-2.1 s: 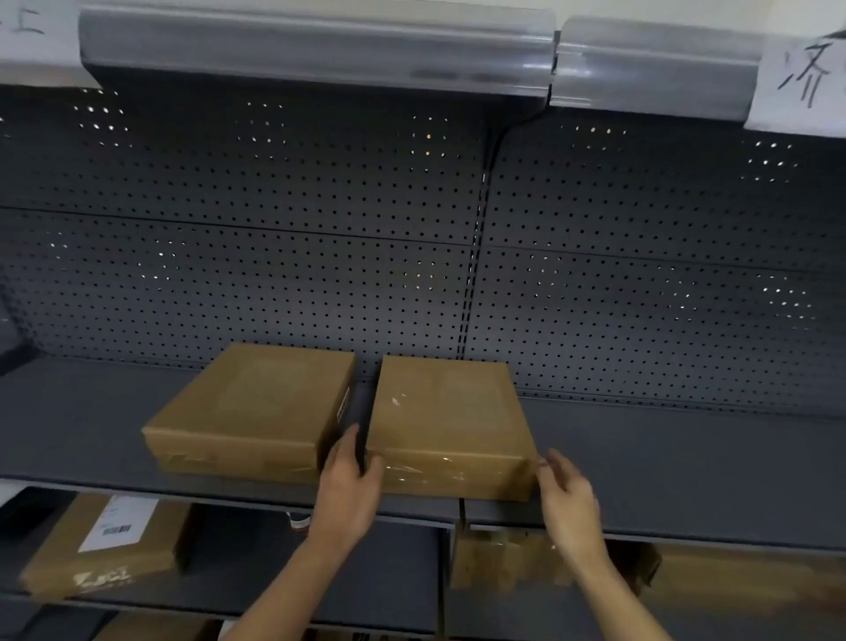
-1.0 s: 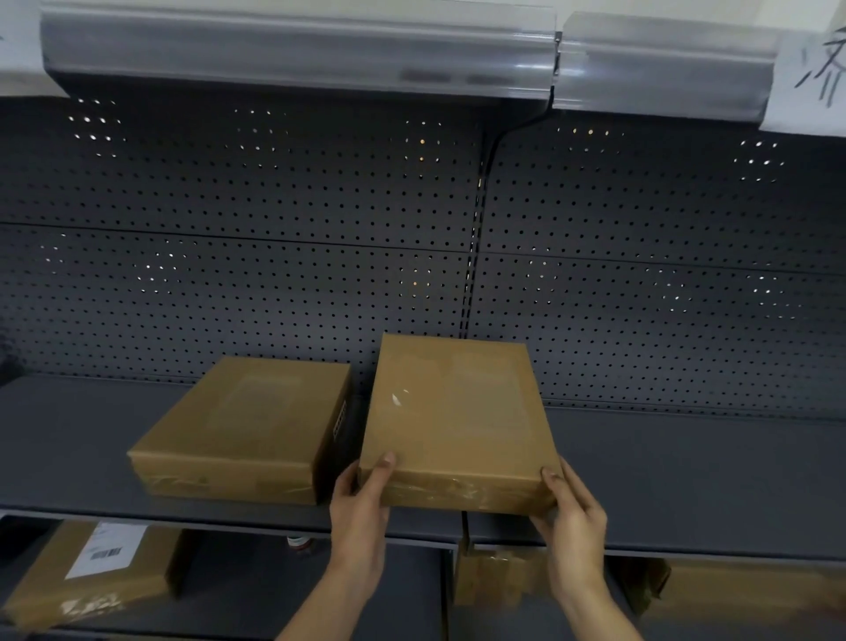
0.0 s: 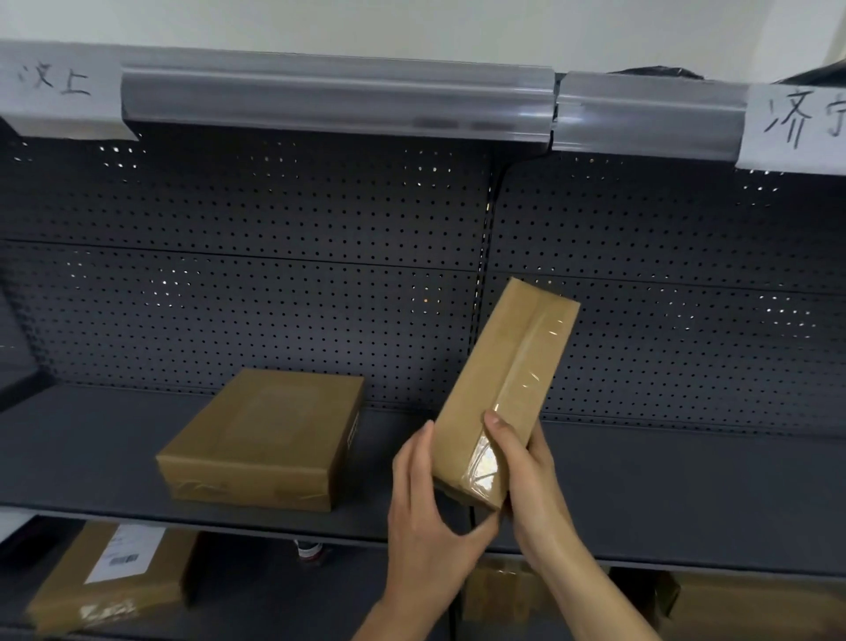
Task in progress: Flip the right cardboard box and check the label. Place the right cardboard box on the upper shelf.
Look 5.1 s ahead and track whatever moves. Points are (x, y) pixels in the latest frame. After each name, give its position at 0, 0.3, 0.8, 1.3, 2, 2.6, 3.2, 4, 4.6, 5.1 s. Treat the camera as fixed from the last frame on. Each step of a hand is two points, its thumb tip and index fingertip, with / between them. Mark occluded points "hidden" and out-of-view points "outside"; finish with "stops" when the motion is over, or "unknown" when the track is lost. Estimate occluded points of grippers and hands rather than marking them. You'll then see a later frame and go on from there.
cardboard box labeled 汶上: (502, 393) (493, 405) (492, 432) (467, 426) (453, 441) (392, 418) (76, 304) outside (115, 20) (125, 23)
left hand: (512, 515)/(438, 417) (514, 522)/(477, 432) (375, 450)/(357, 433) (372, 463)/(368, 457) (362, 483)/(342, 440) (258, 495)/(231, 434) outside outside outside outside
right hand: (483, 413)/(494, 394) (535, 428)/(521, 416) (592, 462)/(547, 441) (582, 461)/(553, 437) (545, 488)/(552, 445) (502, 488)/(536, 412) (243, 432)/(332, 273) outside outside outside

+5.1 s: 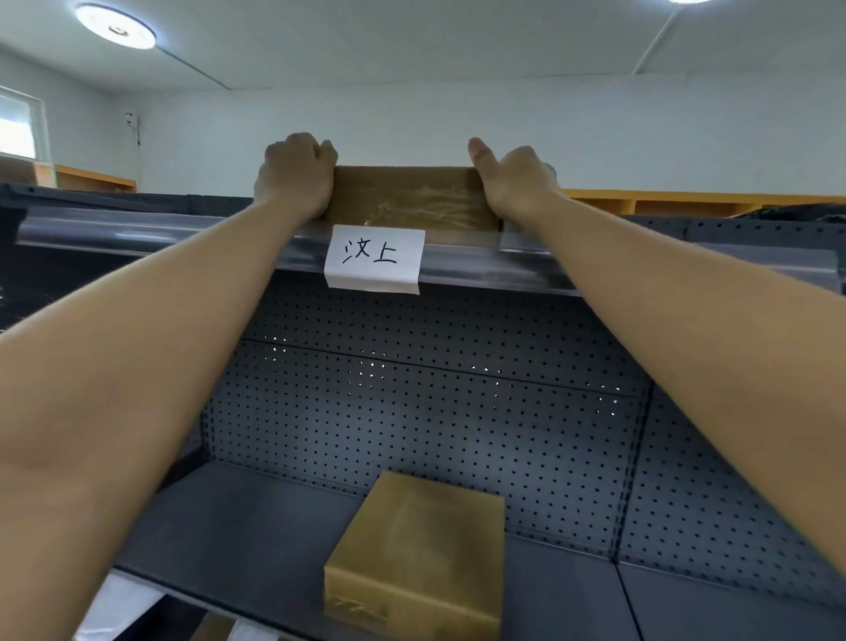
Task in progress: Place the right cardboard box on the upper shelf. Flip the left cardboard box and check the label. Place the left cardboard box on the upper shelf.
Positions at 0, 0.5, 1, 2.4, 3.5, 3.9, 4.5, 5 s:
cardboard box labeled 济宁: (419, 558) (419, 558) (419, 558) (593, 591) (598, 620) outside outside outside
left hand: (318, 143)/(319, 174) (336, 405)/(347, 391) (344, 591)/(319, 566) outside/(538, 592) outside outside/(485, 599) outside/(594, 582) outside
right hand: (475, 134)/(487, 186) (467, 395)/(458, 382) (490, 611)/(519, 594) (700, 638)/(705, 616) outside outside outside outside

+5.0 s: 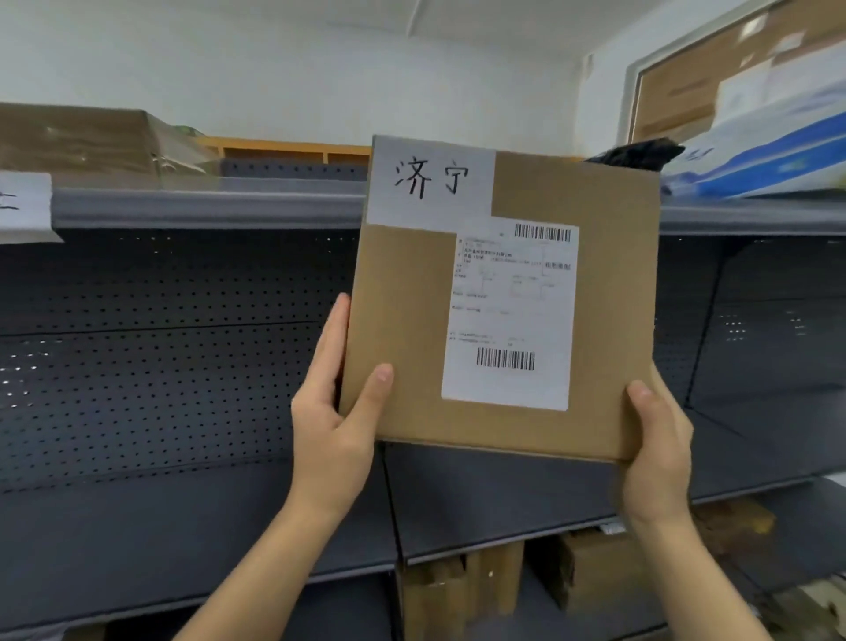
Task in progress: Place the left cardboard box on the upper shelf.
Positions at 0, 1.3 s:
cardboard box labeled 济宁: (505, 301) (500, 165)
left hand: (385, 361)/(341, 298) (436, 120)/(425, 144)
right hand: (629, 381)/(611, 340) (566, 106)/(571, 138)

